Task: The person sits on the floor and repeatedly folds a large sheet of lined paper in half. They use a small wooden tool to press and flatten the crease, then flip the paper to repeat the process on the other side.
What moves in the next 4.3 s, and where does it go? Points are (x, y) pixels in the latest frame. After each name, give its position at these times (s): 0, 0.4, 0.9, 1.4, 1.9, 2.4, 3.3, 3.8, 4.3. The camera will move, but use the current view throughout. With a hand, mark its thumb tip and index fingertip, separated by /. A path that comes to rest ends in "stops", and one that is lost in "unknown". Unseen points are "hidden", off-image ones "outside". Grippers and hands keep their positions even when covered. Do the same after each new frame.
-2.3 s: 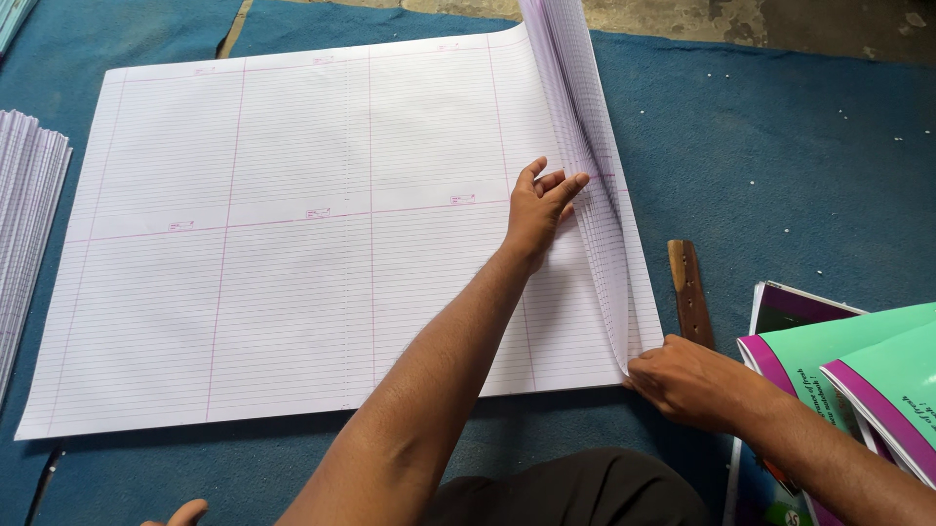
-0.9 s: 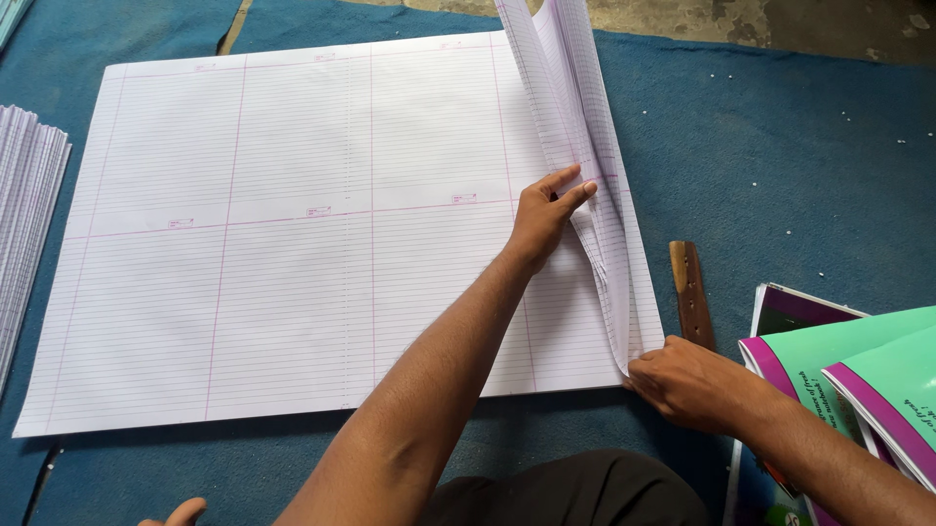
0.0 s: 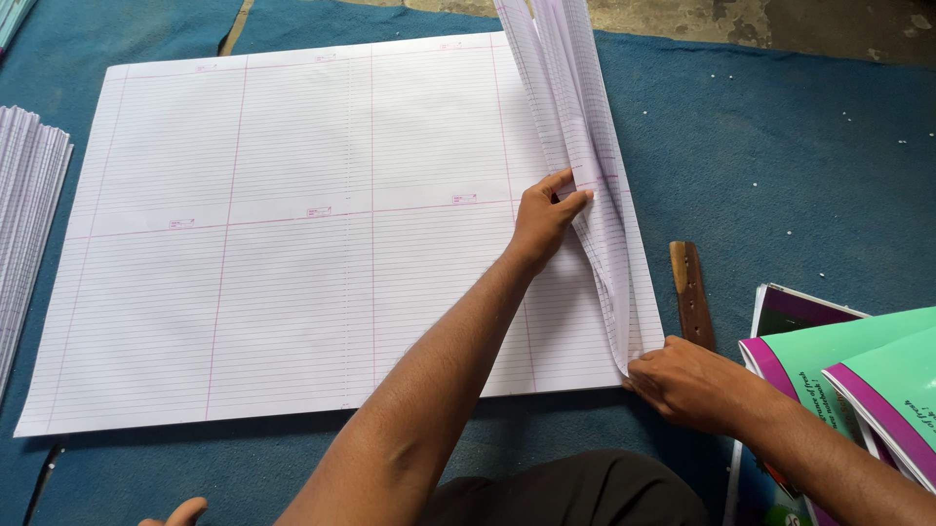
left hand: (591, 192)/(581, 170) (585, 198)/(588, 165) (600, 186)/(584, 170) (594, 201)/(577, 160) (602, 186)/(585, 177) (598, 189)/(590, 184) (578, 186)/(578, 198) (578, 182)/(570, 153) (616, 179)/(599, 200)
right hand: (626, 388)/(656, 401) (625, 388)/(659, 401) (625, 388)/(657, 401) (624, 388)/(658, 402) (623, 386)/(656, 400) (625, 389)/(657, 403) (602, 239)/(620, 238) (634, 238)/(629, 255) (623, 232)/(639, 247)

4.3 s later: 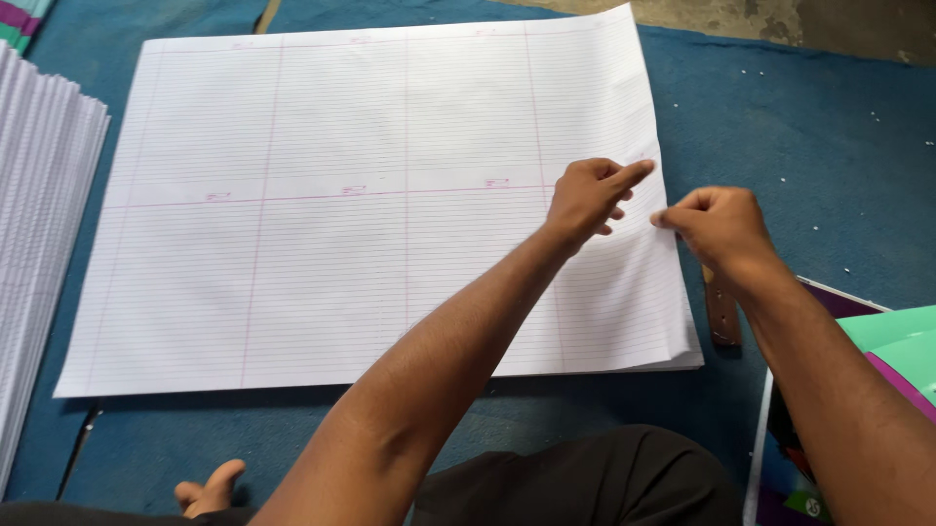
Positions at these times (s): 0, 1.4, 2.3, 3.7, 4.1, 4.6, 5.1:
bunch of large lined paper sheets: (405, 194) (370, 210) (285, 213) (269, 215) (281, 215) (266, 221) (258, 221)
left hand: (649, 165)/(630, 187) (271, 228)/(261, 225) (145, 229)/(125, 230) (115, 240)/(111, 239) (194, 224)/(202, 214) (296, 257)/(280, 207) (298, 255)/(285, 206)
right hand: (654, 217)/(668, 232) (418, 238)/(454, 181) (343, 243)/(377, 182) (340, 225)/(365, 182) (350, 225)/(367, 189) (349, 227)/(366, 187) (469, 246)/(486, 212)

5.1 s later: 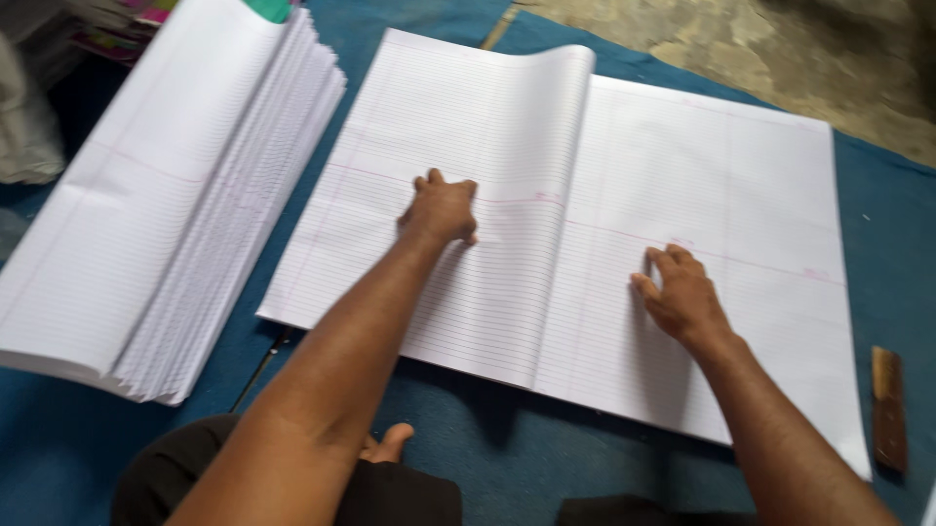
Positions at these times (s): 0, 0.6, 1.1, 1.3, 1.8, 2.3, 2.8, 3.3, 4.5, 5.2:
flat brown wooden creasing tool: (888, 409) (889, 416) (898, 374) (842, 315) (627, 258) (572, 296) (592, 229) (600, 143) (613, 97) (603, 159)
right hand: (634, 278)/(653, 250) (866, 377)/(892, 374) (880, 373)/(904, 370) (831, 331)/(836, 310) (627, 268)/(612, 225) (571, 306)/(545, 276) (593, 245)/(581, 212) (603, 166)/(595, 132) (613, 118)/(614, 82) (605, 177)/(598, 143)

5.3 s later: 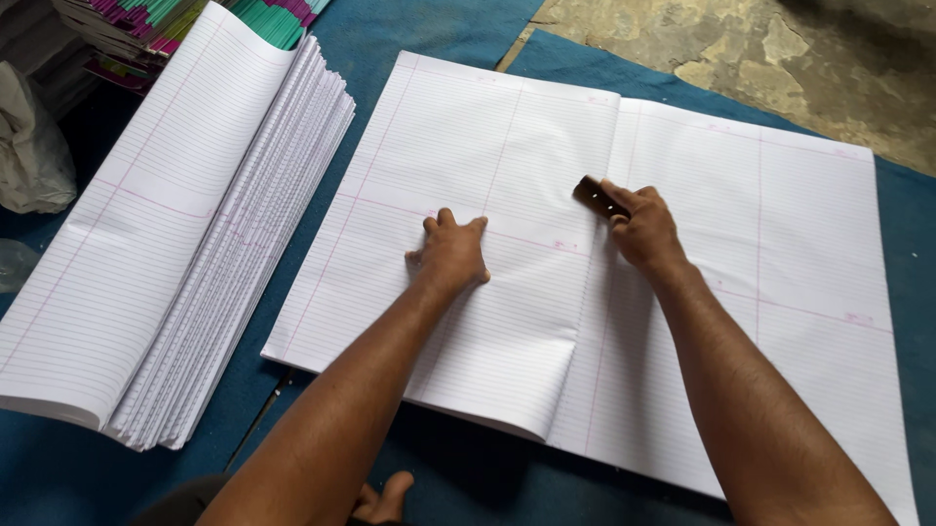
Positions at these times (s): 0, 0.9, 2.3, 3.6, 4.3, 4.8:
bunch of large lined paper sheets: (465, 231) (466, 232) (466, 232) (473, 236) (556, 260) (530, 254)
flat brown wooden creasing tool: (611, 206) (585, 327) (692, 331) (754, 356) stops
left hand: (486, 280)/(486, 220) (490, 281)/(481, 232) (493, 274)/(475, 232) (466, 273)/(456, 227) (412, 250)/(404, 245) (421, 249)/(417, 238)
right hand: (613, 218)/(606, 182) (591, 343)/(570, 308) (691, 341)/(693, 299) (578, 253)/(578, 272) (686, 286)/(680, 297) (617, 266)/(610, 253)

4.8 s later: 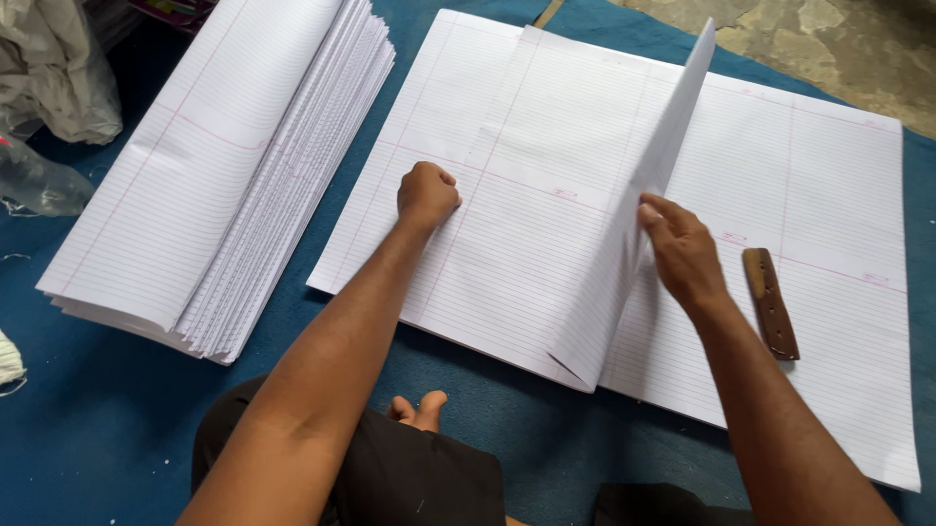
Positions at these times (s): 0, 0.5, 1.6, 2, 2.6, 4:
bunch of large lined paper sheets: (563, 205) (558, 203) (522, 191) (524, 191) (525, 199) (525, 200)
left hand: (456, 200)/(452, 189) (453, 192)/(453, 190) (463, 197)/(456, 191) (460, 196)/(455, 191) (460, 195)/(456, 187) (511, 251)/(512, 184)
right hand: (649, 213)/(641, 204) (585, 232)/(627, 190) (508, 210)/(549, 179) (505, 215)/(546, 182) (501, 225)/(543, 185) (739, 311)/(766, 299)

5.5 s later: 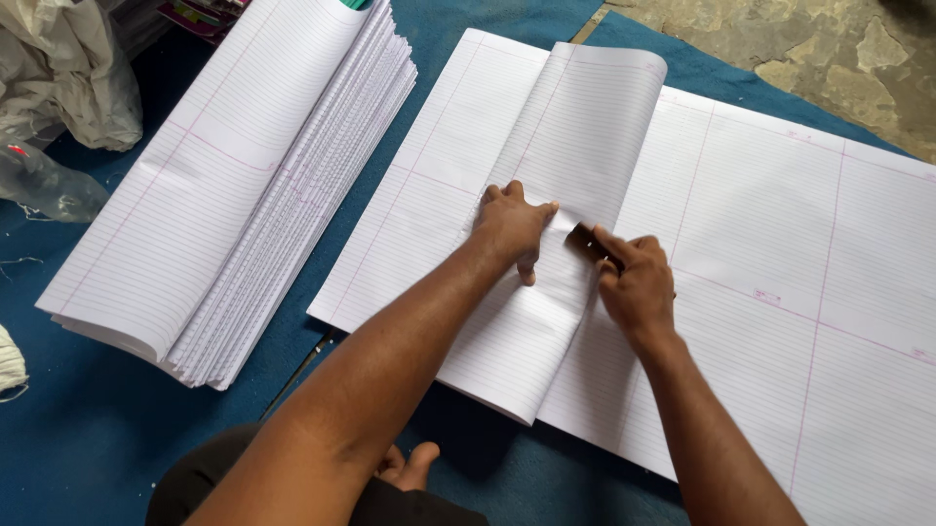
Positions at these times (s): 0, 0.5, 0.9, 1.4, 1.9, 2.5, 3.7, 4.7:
flat brown wooden creasing tool: (607, 254) (639, 170) (652, 118) (669, 103) (653, 140) (617, 253) (577, 456) outside
left hand: (527, 283)/(555, 204) (523, 284)/(554, 203) (521, 285)/(552, 205) (518, 287)/(551, 206) (524, 289)/(556, 205) (527, 286)/(548, 198) (530, 280)/(539, 240) (578, 307)/(575, 239)
right hand: (602, 264)/(601, 232) (634, 184)/(637, 152) (652, 138)/(657, 104) (666, 122)/(681, 88) (645, 157)/(650, 121) (607, 257)/(602, 225) (569, 437)/(540, 402) outside

